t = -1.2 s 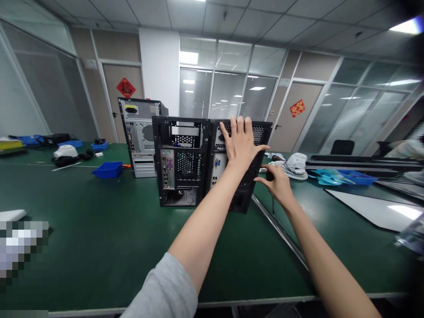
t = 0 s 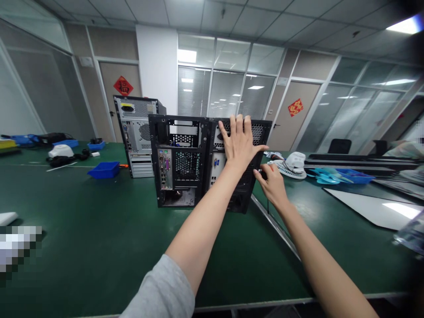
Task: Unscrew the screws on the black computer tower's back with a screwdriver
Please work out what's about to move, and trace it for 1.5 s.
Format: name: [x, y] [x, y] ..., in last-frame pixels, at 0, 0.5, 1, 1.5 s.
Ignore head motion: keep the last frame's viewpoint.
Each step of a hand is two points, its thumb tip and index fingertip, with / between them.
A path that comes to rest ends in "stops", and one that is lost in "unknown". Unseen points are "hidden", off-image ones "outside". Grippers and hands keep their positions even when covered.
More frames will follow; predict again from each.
screwdriver with orange and black handle: [267, 188] [264, 189] [260, 191] [257, 193]

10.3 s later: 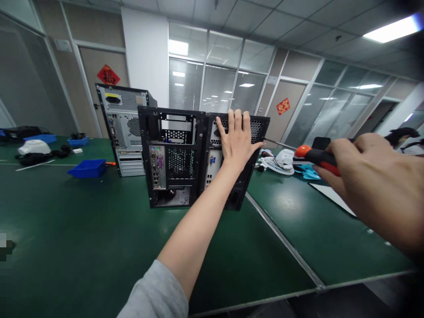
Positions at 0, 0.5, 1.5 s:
right hand: [316, 168]/[334, 161] [314, 169]/[336, 171] [311, 165]/[337, 177]

